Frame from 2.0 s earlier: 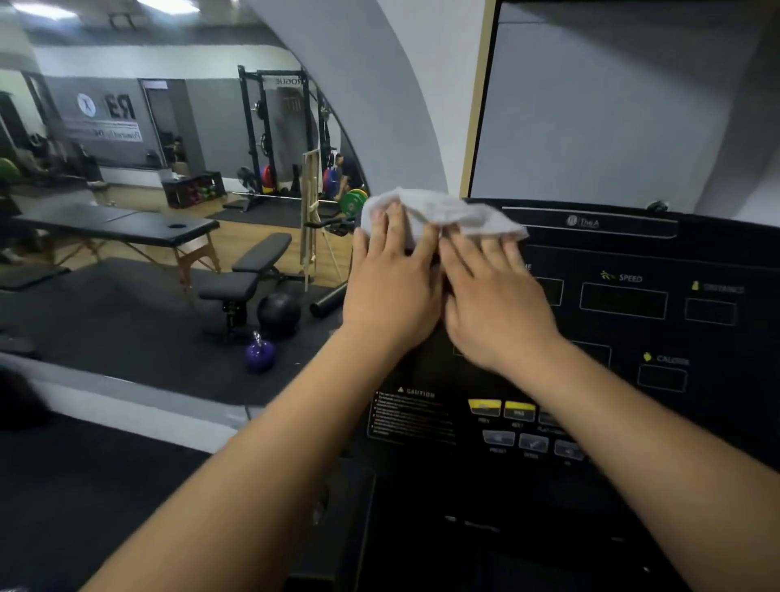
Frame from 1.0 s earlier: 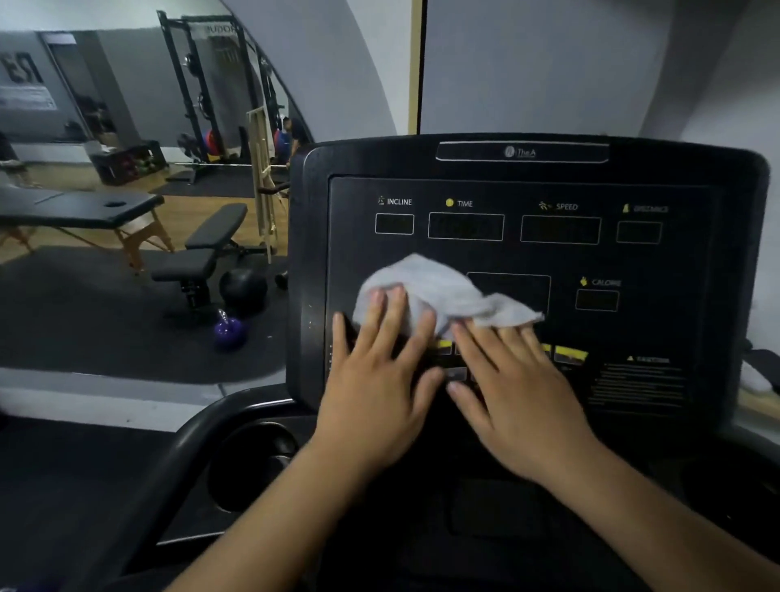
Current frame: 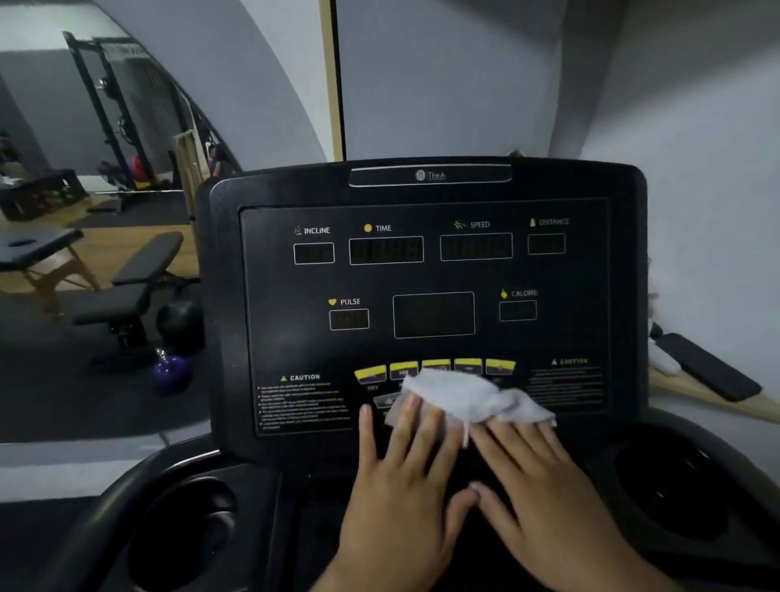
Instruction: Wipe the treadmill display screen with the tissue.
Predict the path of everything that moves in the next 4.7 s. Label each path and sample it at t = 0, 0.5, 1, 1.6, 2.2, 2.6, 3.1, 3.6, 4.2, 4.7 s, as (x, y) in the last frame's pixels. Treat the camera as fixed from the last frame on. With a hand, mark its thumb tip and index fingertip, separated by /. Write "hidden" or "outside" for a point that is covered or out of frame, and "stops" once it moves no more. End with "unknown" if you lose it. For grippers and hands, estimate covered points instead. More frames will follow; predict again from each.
white tissue: (469, 402) (536, 282) (605, 196) (555, 429) (312, 450) (316, 427) (235, 438) (316, 437) (385, 424) (504, 426)
left hand: (465, 493)/(445, 433) (542, 362)/(516, 307) (620, 276)/(606, 208) (555, 518)/(536, 445) (297, 479)/(296, 458) (335, 492)/(292, 433) (279, 487)/(256, 432) (325, 490)/(302, 436) (387, 480)/(387, 446) (503, 501)/(498, 441)
right hand: (474, 487)/(472, 429) (536, 364)/(541, 314) (611, 258)/(613, 215) (580, 480)/(557, 448) (336, 515)/(326, 463) (351, 530)/(363, 466) (258, 516)/(247, 456) (368, 502)/(362, 461) (399, 486)/(400, 466) (523, 443)/(529, 442)

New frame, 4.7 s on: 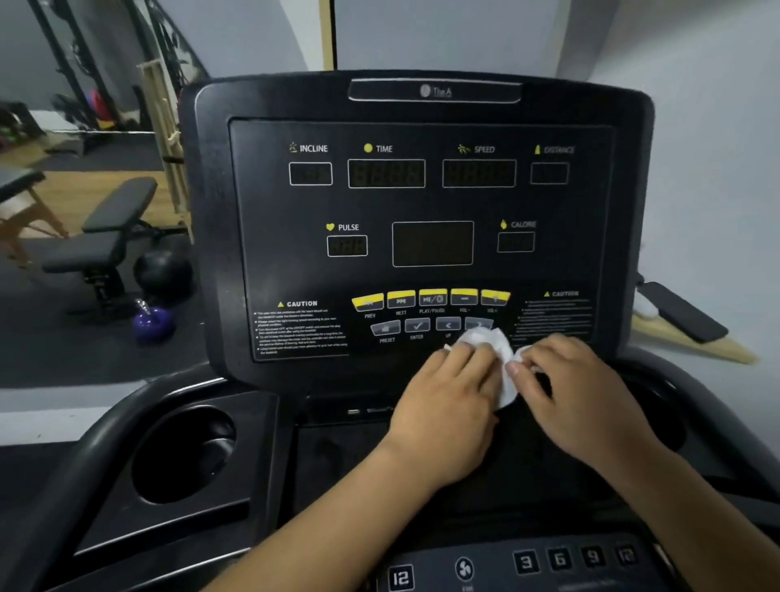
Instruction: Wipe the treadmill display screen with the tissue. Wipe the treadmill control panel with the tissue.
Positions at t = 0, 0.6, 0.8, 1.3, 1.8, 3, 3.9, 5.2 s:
white tissue: (495, 354) (573, 300) (569, 352) (613, 260) (600, 323) (563, 261) (557, 359) (579, 323)
left hand: (491, 419)/(488, 367) (569, 369)/(564, 301) (570, 424)/(551, 355) (602, 348)/(593, 283) (566, 321)/(565, 310) (484, 256)/(500, 247) (547, 334)/(515, 310) (535, 261)/(533, 255)
right hand: (513, 368)/(517, 369) (576, 329)/(572, 315) (570, 386)/(556, 377) (601, 295)/(600, 275) (619, 317)/(623, 314) (554, 292)/(537, 281) (600, 283)/(544, 292) (637, 272)/(630, 280)

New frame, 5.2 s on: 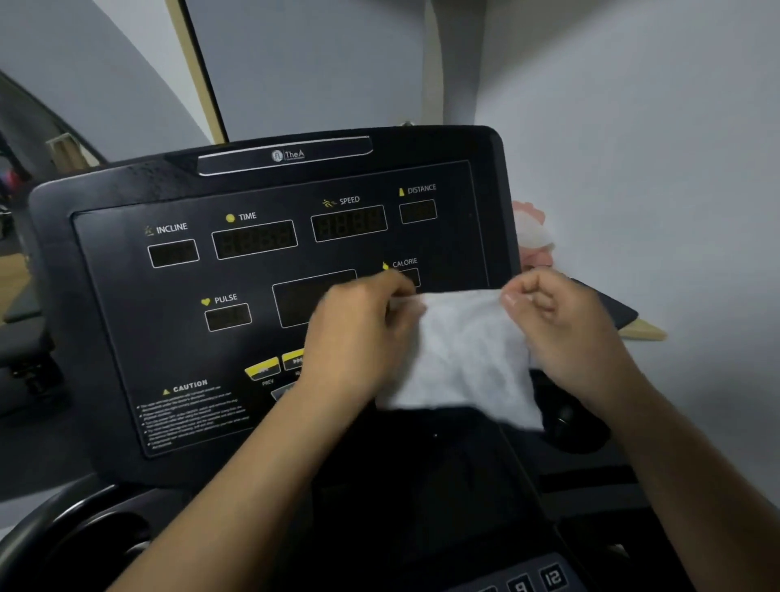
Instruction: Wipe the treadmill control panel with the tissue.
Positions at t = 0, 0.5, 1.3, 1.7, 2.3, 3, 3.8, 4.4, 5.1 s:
white tissue: (463, 354) (461, 328) (480, 254) (477, 364) (466, 388) (255, 447) (241, 456) (156, 425) (136, 330)
left hand: (411, 301)/(409, 295) (440, 386)/(449, 362) (469, 307)/(477, 260) (483, 443)/(459, 385) (474, 461)/(449, 409) (260, 515)/(232, 475) (239, 515)/(239, 474) (190, 510)/(161, 453) (145, 432)/(134, 356)
right hand: (505, 295)/(499, 304) (475, 370)/(468, 359) (494, 286)/(492, 248) (492, 408)/(492, 360) (469, 466)/(478, 421) (288, 531)/(274, 456) (258, 531)/(256, 461) (238, 490)/(177, 430) (195, 388)/(175, 340)

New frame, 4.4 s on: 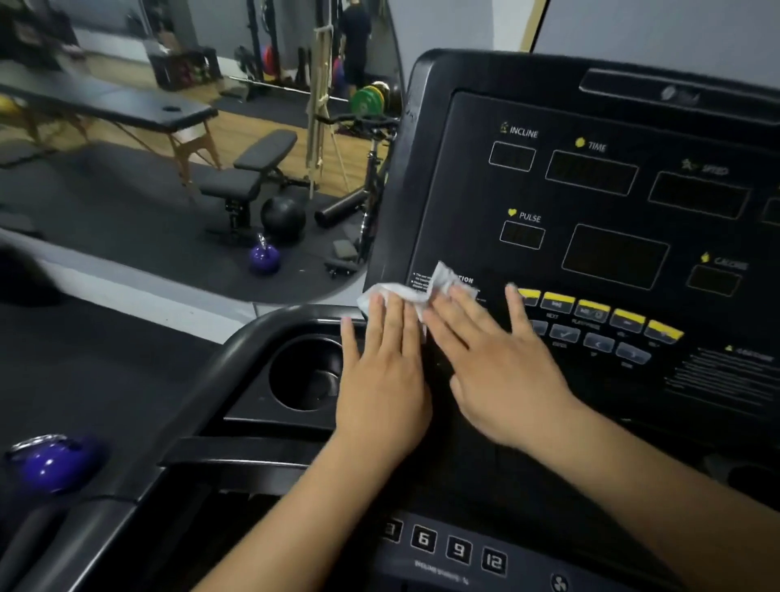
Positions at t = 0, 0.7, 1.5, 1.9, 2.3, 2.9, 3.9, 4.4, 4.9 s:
white tissue: (418, 294) (451, 210) (464, 322) (491, 284) (522, 375) (530, 382) (757, 444) (669, 491) (669, 509)
left hand: (422, 373)/(403, 317) (426, 295)/(429, 231) (459, 388)/(449, 347) (490, 347)/(474, 298) (507, 438)/(501, 380) (494, 408)/(498, 395) (698, 455)/(689, 466) (637, 502)/(643, 498) (703, 568)/(653, 523)
right hand: (457, 380)/(432, 307) (475, 281)/(467, 234) (494, 379)/(487, 331) (509, 343)/(515, 299) (554, 441)/(548, 397) (549, 438)/(555, 404) (764, 472)/(746, 469) (712, 545)/(676, 504) (713, 564)/(678, 526)

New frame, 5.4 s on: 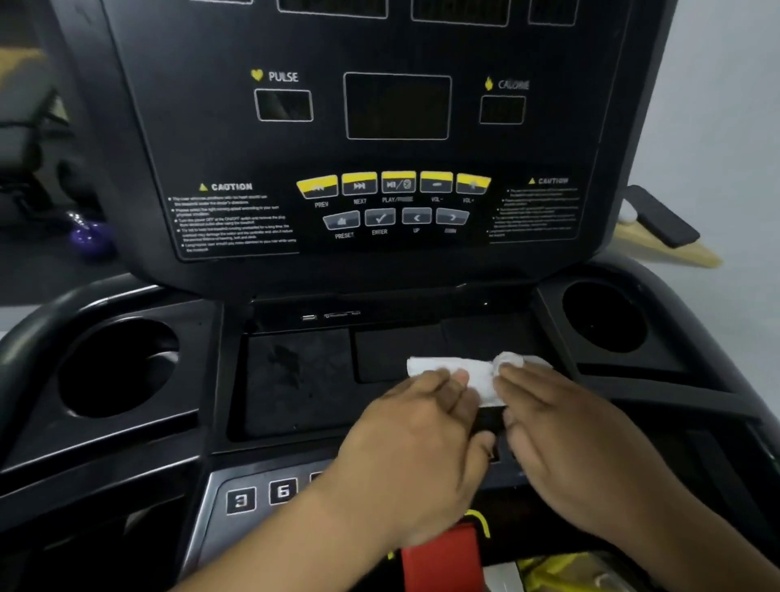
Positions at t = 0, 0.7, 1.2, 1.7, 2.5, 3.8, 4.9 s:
white tissue: (477, 375) (281, 384) (284, 406) (268, 380) (288, 426) (307, 422) (252, 389)
left hand: (485, 434)/(464, 401) (297, 418)/(311, 389) (306, 451)/(318, 419) (280, 423)/(295, 392) (278, 451)/(285, 453) (307, 486)/(301, 442) (243, 460)/(247, 415)
right hand: (510, 425)/(498, 398) (303, 442)/(282, 383) (300, 475)/(291, 398) (289, 438)/(279, 383) (305, 464)/(298, 410) (331, 495)/(311, 422) (252, 448)/(243, 409)

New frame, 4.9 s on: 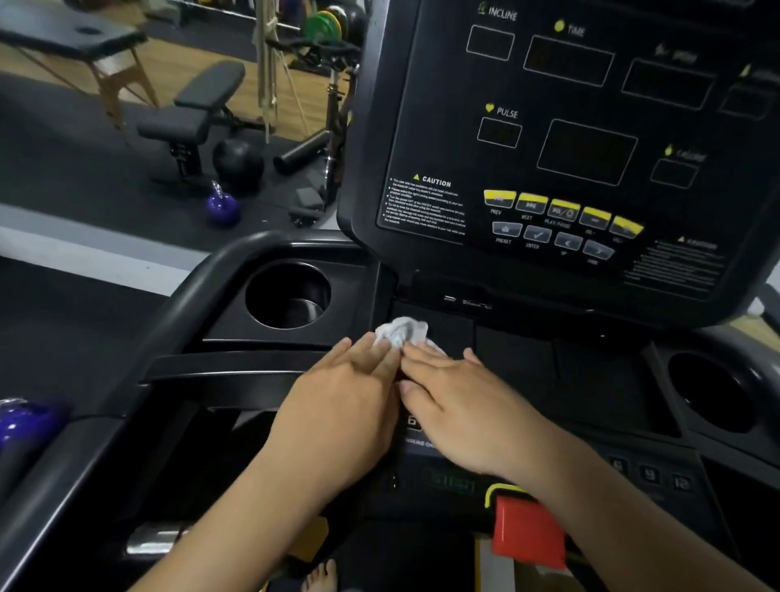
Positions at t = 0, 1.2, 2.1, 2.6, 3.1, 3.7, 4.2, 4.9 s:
white tissue: (403, 334) (453, 319) (513, 360) (488, 371) (508, 371) (507, 374) (439, 322) (425, 357)
left hand: (387, 384)/(385, 357) (459, 359)/(456, 322) (514, 395)/(496, 385) (480, 387)/(448, 389) (518, 411)/(489, 383) (526, 411)/(489, 354) (453, 350)/(421, 303) (442, 385)/(426, 340)
right hand: (401, 375)/(387, 350) (455, 355)/(448, 337) (530, 406)/(505, 378) (493, 390)/(474, 387) (519, 390)/(498, 366) (523, 399)/(504, 378) (444, 339)/(443, 323) (429, 383)/(420, 355)

